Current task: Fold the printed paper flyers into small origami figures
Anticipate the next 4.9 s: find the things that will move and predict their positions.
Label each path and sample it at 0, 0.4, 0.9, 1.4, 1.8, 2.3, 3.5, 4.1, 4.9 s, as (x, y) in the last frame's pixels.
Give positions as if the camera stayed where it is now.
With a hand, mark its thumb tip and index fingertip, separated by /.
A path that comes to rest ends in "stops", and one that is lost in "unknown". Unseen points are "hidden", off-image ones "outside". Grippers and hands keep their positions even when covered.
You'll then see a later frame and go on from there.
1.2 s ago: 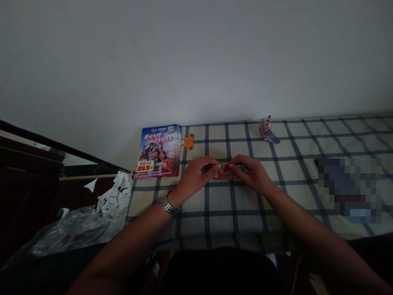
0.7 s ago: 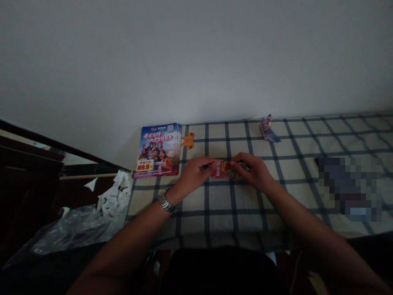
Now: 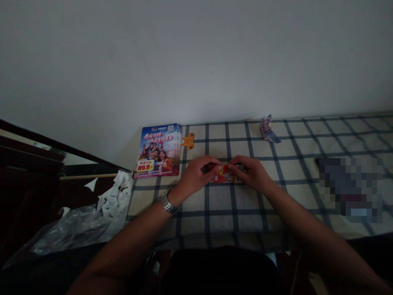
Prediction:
red and white folded paper flyer: (224, 173) (225, 175) (222, 168) stops
left hand: (220, 167)/(221, 167) (221, 168)/(220, 170) (215, 160)/(214, 164) (217, 166)/(220, 158) (221, 177)/(225, 162) (217, 173)/(225, 161) (218, 173)/(223, 164) (218, 175)/(222, 163) (217, 167)/(221, 162)
right hand: (229, 168)/(229, 169) (228, 169)/(227, 170) (231, 165)/(229, 156) (233, 162)/(231, 153) (231, 163)/(229, 153) (231, 167)/(228, 162) (231, 170)/(229, 165) (232, 171)/(230, 168) (235, 162)/(238, 160)

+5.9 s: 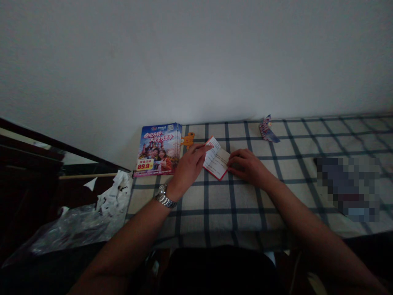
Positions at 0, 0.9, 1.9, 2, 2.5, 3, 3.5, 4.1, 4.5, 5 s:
left hand: (205, 155)/(212, 148) (209, 162)/(216, 156) (217, 170)/(225, 162) (216, 170)/(225, 162) (222, 176)/(227, 166) (221, 172)/(220, 159) (216, 169)/(217, 161) (215, 168)/(219, 159) (218, 172)/(220, 167) (220, 176)/(227, 169)
right hand: (229, 169)/(228, 167) (229, 169)/(229, 167) (232, 162)/(225, 157) (232, 164)/(224, 158) (232, 163)/(226, 158) (231, 165)/(225, 161) (230, 167)/(224, 161) (232, 165)/(227, 163) (233, 164)/(229, 163) (232, 160)/(228, 156)

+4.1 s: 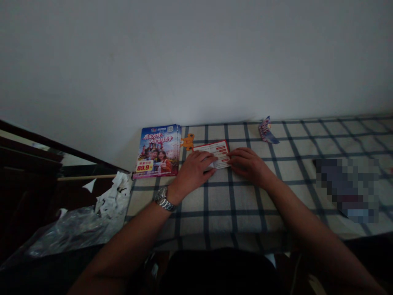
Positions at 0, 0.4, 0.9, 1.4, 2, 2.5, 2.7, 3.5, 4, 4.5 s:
red and white folded paper flyer: (212, 157) (219, 157) (223, 159) stops
left hand: (215, 170)/(218, 160) (218, 173)/(220, 169) (220, 178)/(227, 171) (221, 180)/(226, 174) (222, 181)/(230, 173) (221, 181)/(230, 173) (220, 182)/(230, 173) (219, 185)/(228, 175) stops
right hand: (232, 167)/(227, 164) (233, 165)/(229, 164) (232, 162)/(227, 158) (230, 160)/(227, 156) (229, 160)/(230, 160) (234, 167)/(229, 165) (235, 167)/(228, 165) (235, 168)/(226, 164) stops

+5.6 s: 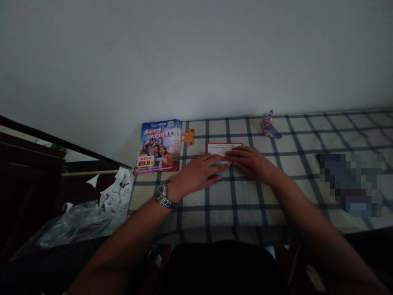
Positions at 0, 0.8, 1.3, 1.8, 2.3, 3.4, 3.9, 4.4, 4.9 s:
right hand: (235, 164)/(225, 158) (236, 164)/(225, 159) (236, 165)/(224, 159) (234, 165)/(224, 159) (234, 164)/(224, 159) (234, 165)/(224, 160) (234, 161)/(232, 160) (234, 164)/(234, 164) (234, 162)/(234, 163)

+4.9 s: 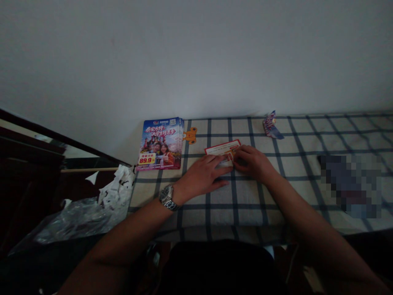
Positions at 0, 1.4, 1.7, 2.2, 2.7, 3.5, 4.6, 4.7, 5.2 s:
right hand: (235, 162)/(235, 162) (241, 148)/(245, 150) (236, 156)/(238, 157) (241, 148)/(245, 150) (242, 146)/(246, 148) (238, 152)/(239, 149) (237, 154)/(235, 149) (235, 156)/(233, 153) (233, 160)/(230, 159)

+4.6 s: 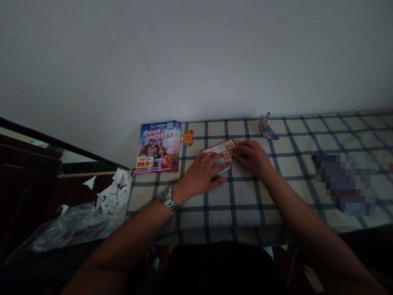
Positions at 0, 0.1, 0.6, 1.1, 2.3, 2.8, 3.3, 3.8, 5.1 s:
left hand: (224, 180)/(229, 165) (225, 180)/(230, 164) (220, 180)/(226, 168) (218, 177)/(223, 172) (216, 177)/(224, 170) (217, 176)/(224, 170) (219, 176)/(223, 170) (219, 173)/(224, 170) (218, 166)/(219, 165)
right hand: (234, 155)/(232, 151) (233, 157)/(230, 155) (230, 162)/(227, 160) (230, 162)/(227, 161) (231, 169)/(226, 165) (230, 170)/(226, 166) (228, 170)/(226, 167) (229, 171)/(225, 168) (230, 174)/(223, 171)

